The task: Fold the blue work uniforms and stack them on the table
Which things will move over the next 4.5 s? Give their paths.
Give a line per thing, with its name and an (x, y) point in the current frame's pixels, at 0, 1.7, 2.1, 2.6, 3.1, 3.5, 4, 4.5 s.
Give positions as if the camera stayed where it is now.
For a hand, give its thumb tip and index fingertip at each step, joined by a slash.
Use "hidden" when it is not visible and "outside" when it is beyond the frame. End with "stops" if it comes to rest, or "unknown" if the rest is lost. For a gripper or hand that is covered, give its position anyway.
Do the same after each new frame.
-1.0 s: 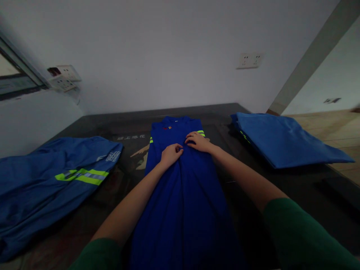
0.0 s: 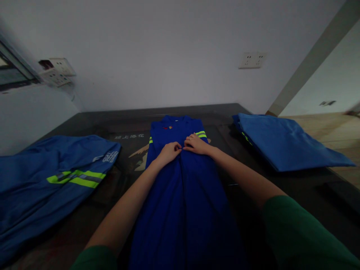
dark royal blue work jacket: (182, 180) (182, 186) (182, 191) (187, 204) (189, 214) (192, 215) (196, 218) (197, 218)
left hand: (180, 151)/(181, 149) (183, 162)/(180, 148) (180, 174)/(179, 158) (185, 202)/(191, 183) (186, 220)/(204, 202) (187, 225)/(205, 214) (194, 231)/(214, 229) (206, 260)/(232, 264)
right hand: (183, 150)/(186, 149) (181, 151)/(179, 143) (180, 161)/(177, 153) outside outside outside outside outside

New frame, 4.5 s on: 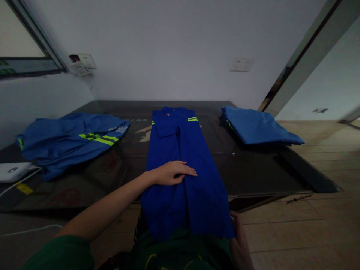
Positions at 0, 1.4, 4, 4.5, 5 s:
left hand: (183, 176)/(198, 176) (180, 180)/(189, 173) (159, 126)/(160, 125) (158, 127)/(158, 131) (157, 127)/(155, 127)
right hand: (226, 223)/(225, 215) (222, 192)/(206, 188) (201, 127)/(201, 126) (204, 126)/(205, 122) (205, 125)/(202, 121)

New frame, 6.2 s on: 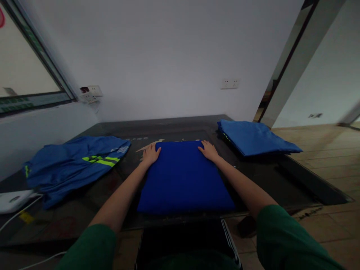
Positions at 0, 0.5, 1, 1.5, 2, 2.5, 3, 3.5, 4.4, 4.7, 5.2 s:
right hand: (199, 147)/(201, 142) (202, 140)/(202, 141) (203, 143)/(203, 138) (203, 144)/(201, 139) (198, 150)/(199, 144) (210, 157)/(208, 148) (232, 198)/(229, 186) (225, 196)/(225, 190) (185, 185)/(182, 174) (189, 189)/(192, 175) (208, 187)/(209, 173)

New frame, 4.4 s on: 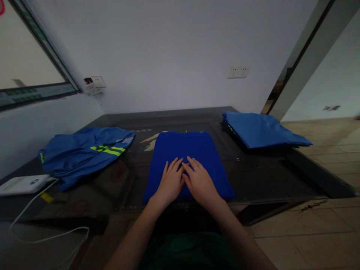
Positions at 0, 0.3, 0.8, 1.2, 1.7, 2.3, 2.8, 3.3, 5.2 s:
dark royal blue work jacket: (186, 157) (186, 157) (186, 157) (186, 157) (186, 157) (184, 162) (197, 151) (258, 113) (266, 129)
left hand: (180, 175)/(186, 166) (180, 178)/(183, 167) (167, 178)/(166, 167) (176, 153)/(175, 145) (174, 150)/(169, 143) (159, 144)/(159, 144) (169, 140)/(172, 140) (220, 103)/(224, 105) (99, 155)/(96, 148)
right hand: (188, 174)/(185, 164) (191, 178)/(194, 165) (210, 177)/(212, 164) (192, 156)/(195, 145) (195, 151)/(202, 143) (216, 159)/(216, 150) (223, 154)/(220, 139) (283, 111)/(278, 101) unknown

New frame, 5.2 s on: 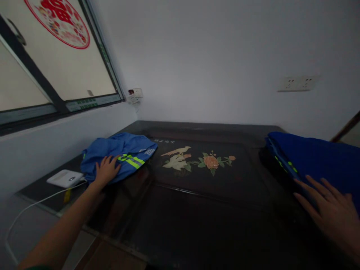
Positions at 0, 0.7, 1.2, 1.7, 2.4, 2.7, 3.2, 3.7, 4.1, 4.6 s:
light blue NJPC work shirt with reflective stripes: (117, 156) (165, 178) (189, 198) (189, 188) (203, 239) (204, 246) (208, 238) (196, 236) (173, 230) (158, 222)
left hand: (122, 164)/(121, 156) (188, 204)/(192, 188) (161, 202)/(170, 183) (150, 186)/(150, 175) (138, 240)/(146, 233) (134, 246)/(146, 232) (221, 252)/(240, 222) (211, 203)/(206, 200) (165, 186)/(174, 187) (165, 170)/(167, 161)

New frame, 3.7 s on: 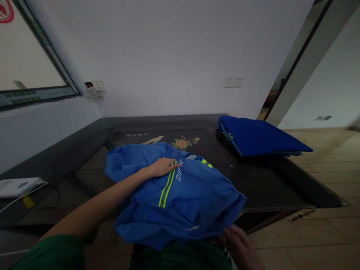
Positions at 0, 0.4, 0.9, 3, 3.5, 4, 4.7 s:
light blue NJPC work shirt with reflective stripes: (173, 191) (153, 185) (142, 190) (137, 106) (148, 87) (153, 80) (157, 91)
left hand: (181, 164)/(178, 166) (144, 157)/(152, 160) (142, 148)/(143, 144) unknown
right hand: (226, 225)/(219, 226) (231, 144)/(236, 153) (212, 159)/(210, 156) unknown

